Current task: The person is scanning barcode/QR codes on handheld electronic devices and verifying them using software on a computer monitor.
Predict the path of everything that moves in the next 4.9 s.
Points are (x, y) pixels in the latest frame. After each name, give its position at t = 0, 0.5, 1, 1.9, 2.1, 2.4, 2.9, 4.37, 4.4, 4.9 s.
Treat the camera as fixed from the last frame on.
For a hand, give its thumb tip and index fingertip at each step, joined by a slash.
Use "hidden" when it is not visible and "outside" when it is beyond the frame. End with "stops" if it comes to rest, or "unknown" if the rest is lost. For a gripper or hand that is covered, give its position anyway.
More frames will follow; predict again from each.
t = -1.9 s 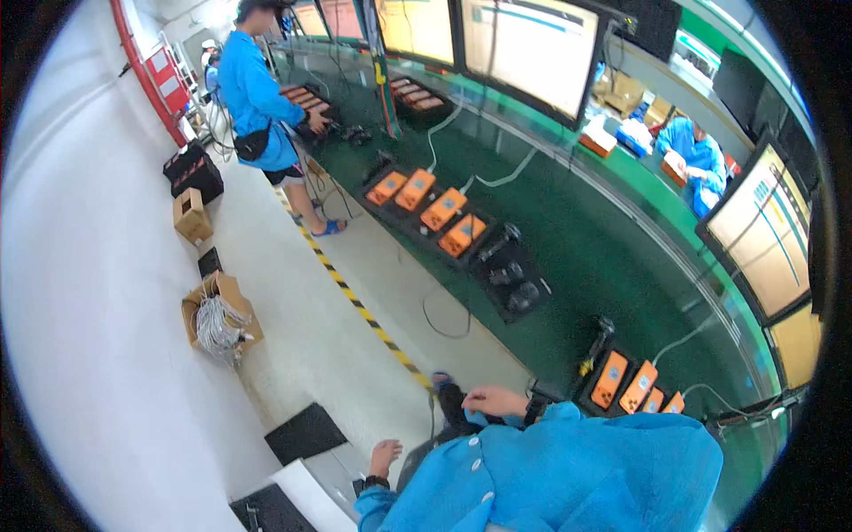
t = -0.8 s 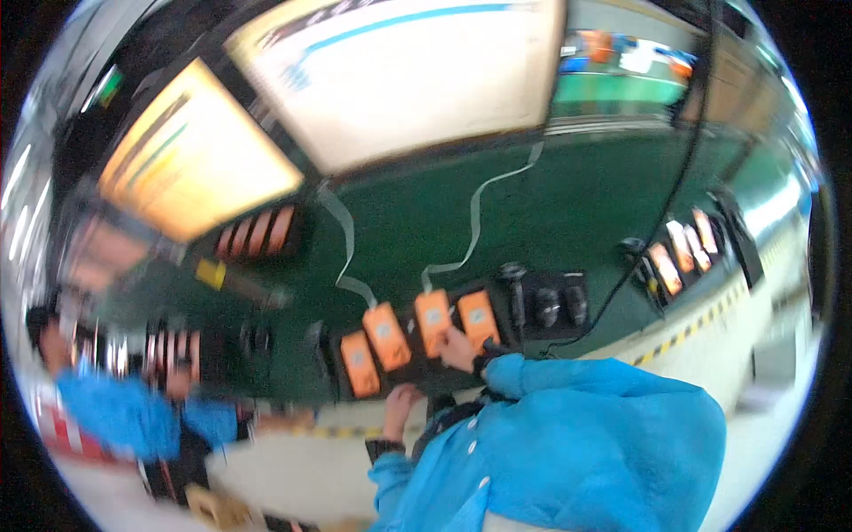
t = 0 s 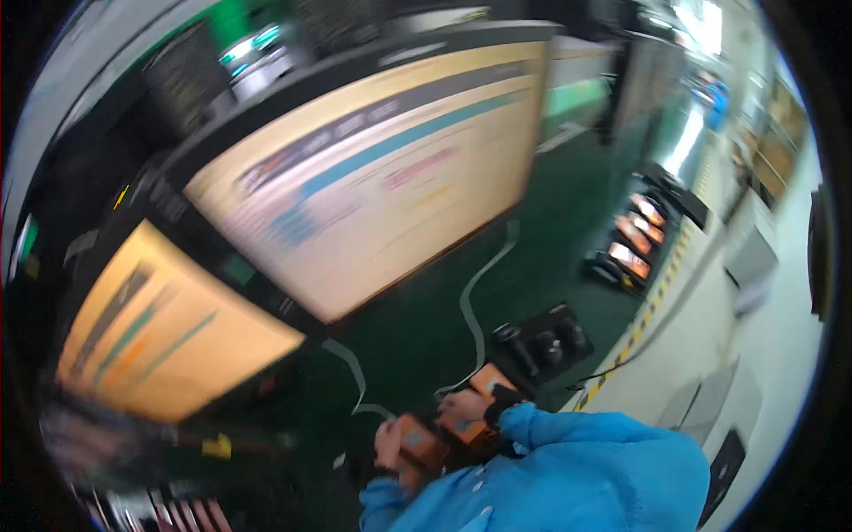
white USB cable: (361, 388) (389, 373) (404, 375) (366, 362) (348, 395) (312, 380) (309, 383) (322, 419) (321, 418) (362, 378)
white USB cable: (469, 306) (480, 290) (505, 274) stops
left hand: (398, 422)/(394, 423) (415, 424)/(412, 428) (436, 440)/(426, 429) (423, 449)/(418, 450) (397, 431)/(388, 423) (332, 378)/(321, 377) (346, 368)/(340, 366) (384, 479)/(373, 481) (385, 479)/(374, 482) (420, 453)/(410, 453)
right hand: (442, 418)/(441, 410) (453, 375)/(460, 374) (422, 426)/(425, 427) (374, 401)/(381, 405) (362, 433)/(361, 430) (465, 391)/(470, 396) (439, 413)/(443, 415) (513, 372)/(518, 351) (511, 374)/(520, 352) (514, 355)/(520, 346)

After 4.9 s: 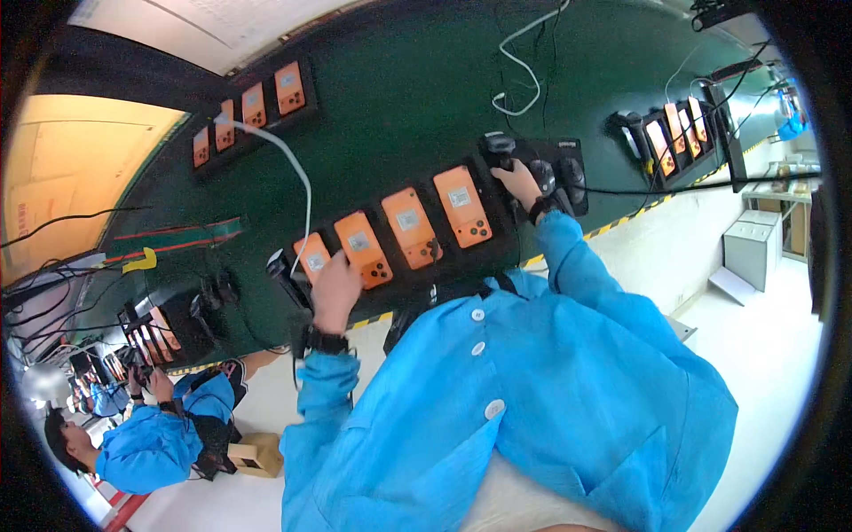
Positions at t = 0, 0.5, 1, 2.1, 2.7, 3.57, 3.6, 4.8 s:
orange smartphone: (462, 206) (462, 206) (462, 206) (462, 206) (466, 215) (470, 220) (469, 221) (443, 189)
white USB cable: (522, 64) (522, 64) (522, 64) (510, 63) (498, 82) (510, 106) (510, 106) (475, 80)
black barcode scanner: (501, 154) (505, 209) (484, 203) (493, 166) stops
left hand: (357, 263)/(347, 260) (453, 193)/(424, 154) (454, 190)/(425, 153) (454, 191)/(443, 177) (466, 197)/(453, 170) (471, 210)/(466, 200) (471, 211)/(466, 201) (415, 172)/(399, 156)
right hand: (494, 170)/(504, 162) (502, 231)/(506, 228) (480, 228)/(483, 228) (526, 123)/(519, 126) (524, 143)/(513, 146) (467, 195)/(462, 189) (467, 196)/(462, 190) (512, 303)/(509, 293)

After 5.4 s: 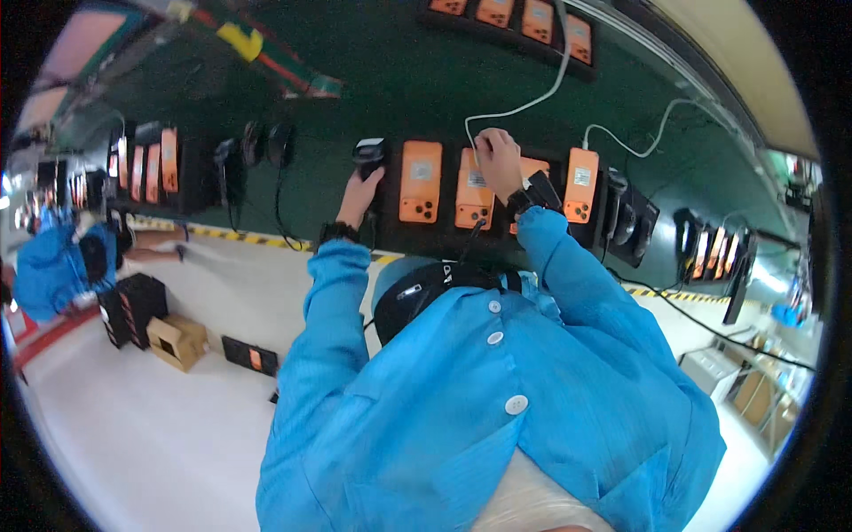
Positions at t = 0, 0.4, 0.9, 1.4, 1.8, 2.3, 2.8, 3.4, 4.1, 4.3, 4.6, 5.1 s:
orange smartphone: (421, 181) (421, 181) (421, 181) (421, 181) (421, 181) (428, 189) (420, 203) (421, 209) (408, 177) (413, 159) (429, 165) (429, 165)
white USB cable: (539, 100) (542, 93) (523, 85) (523, 86) (533, 95) (557, 113) (564, 92) (526, 107) (501, 52) stops
black barcode scanner with white label: (369, 160) (370, 183) (391, 192) (401, 183) (360, 139) (377, 138) (377, 138) (377, 138) (377, 138) hidden hidden hidden
left hand: (379, 167)/(370, 167) (384, 202)/(377, 201) (404, 211)/(400, 213) (410, 203)/(405, 208) (373, 151)/(364, 157) (441, 170)/(431, 151) (427, 192)/(419, 178) (429, 200)/(421, 188) (405, 148)/(392, 140) (410, 121)/(398, 109) (518, 235)/(505, 234) (636, 316)/(631, 311)
right hand: (476, 145)/(483, 135) (457, 150)/(459, 142) (430, 168)/(445, 142) (435, 168)/(442, 147) (411, 178)/(432, 158) (441, 187)/(449, 178) (463, 174)/(460, 169) (427, 182)/(422, 175) (480, 219)/(480, 212) (530, 277)/(526, 272) (564, 319)/(554, 316) (637, 338)/(627, 334)

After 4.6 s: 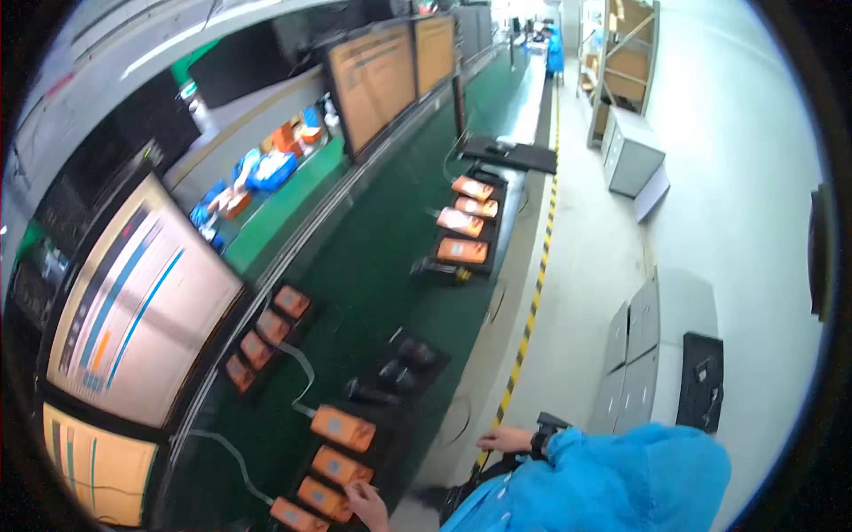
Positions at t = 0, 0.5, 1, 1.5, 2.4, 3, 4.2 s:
black barcode scanner with yellow tape: (434, 269) (434, 269) (434, 269) (434, 269) (434, 258) (478, 204) (425, 275)
long white USB cable: hidden (410, 134) (410, 134) (365, 166) (403, 143) (411, 146) (385, 161)
left hand: (366, 482)/(366, 488) (500, 358)/(497, 360) (509, 256)/(505, 258) (469, 285)/(460, 293) (451, 264)/(444, 272) (491, 215)/(490, 221) (432, 291)/(422, 306)
right hand: (478, 444)/(481, 446) (540, 339)/(534, 350) (543, 241)/(540, 249) (430, 244)/(428, 238) (455, 214)/(447, 208) (472, 215)/(456, 207) (469, 222)/(459, 219)

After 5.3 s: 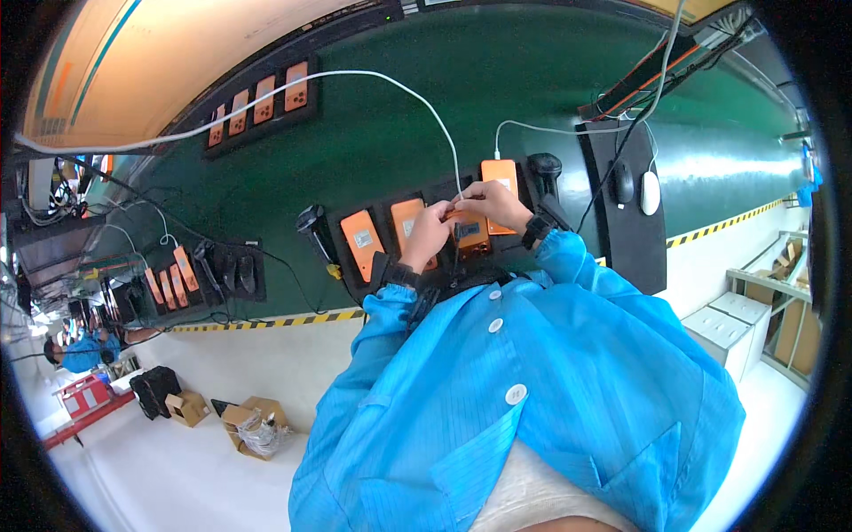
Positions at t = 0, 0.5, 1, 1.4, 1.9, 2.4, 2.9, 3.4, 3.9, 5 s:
orange smartphone: (469, 227) (463, 214) (444, 141) stops
orange smartphone: (501, 194) (501, 194) (487, 196) (477, 198) (403, 248) (507, 210) (495, 138) stops
long white USB cable: (326, 74) (263, 89) stops
long white USB cable: (612, 130) (612, 130) (609, 152) (618, 176) (631, 157) stops
black tray of four orange phones: (260, 106) (260, 106) (260, 106) (260, 106) (260, 106) (260, 106) (260, 106) hidden hidden (282, 129)
left hand: (457, 223)/(459, 212) (455, 205)/(444, 190) (496, 200)/(477, 179) (471, 219)/(473, 181) (416, 229)/(401, 221) (432, 232)/(440, 238) (397, 283)/(405, 291) (396, 269)/(422, 274) (410, 227)/(436, 230) (364, 265)/(371, 259)
right hand: (460, 207)/(459, 207) (469, 202)/(471, 190) (492, 202)/(496, 192) (526, 166)/(518, 170) (485, 246)/(485, 237) (512, 214)/(511, 200) (478, 211)/(478, 210) (470, 110)/(469, 106) (386, 153)/(388, 133) (373, 157)/(368, 141)

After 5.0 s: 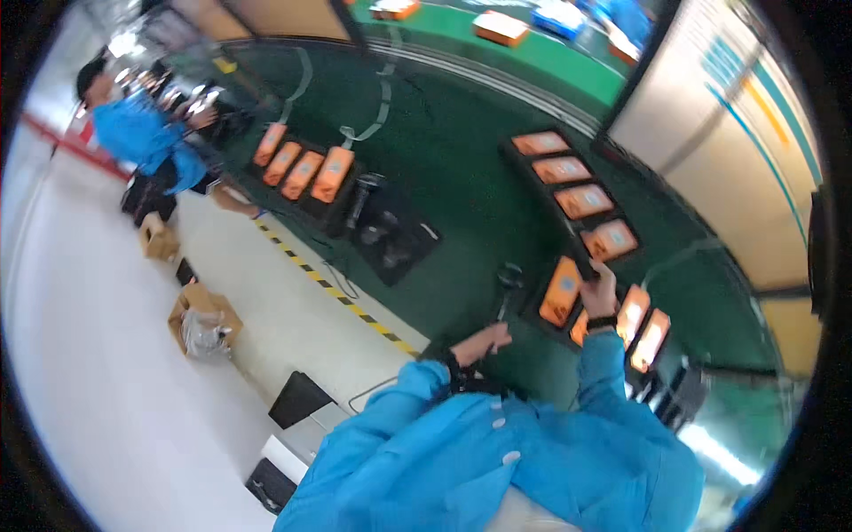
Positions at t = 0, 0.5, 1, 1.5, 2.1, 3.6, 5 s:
black tray of four orange phones: (575, 196) (596, 317) (584, 377) (548, 383) (551, 374) stops
left hand: (509, 340)/(513, 339) (468, 276)/(482, 277) (502, 320)/(496, 298) (467, 353)/(452, 340) (486, 347)/(457, 320) (474, 331)/(436, 307) (473, 333)/(436, 313)
right hand: (585, 274)/(595, 261) (597, 422)/(608, 394) (590, 469)/(600, 445) (586, 439)/(597, 423) (664, 432)/(659, 425) (663, 410)/(678, 409) (662, 410)/(678, 408)

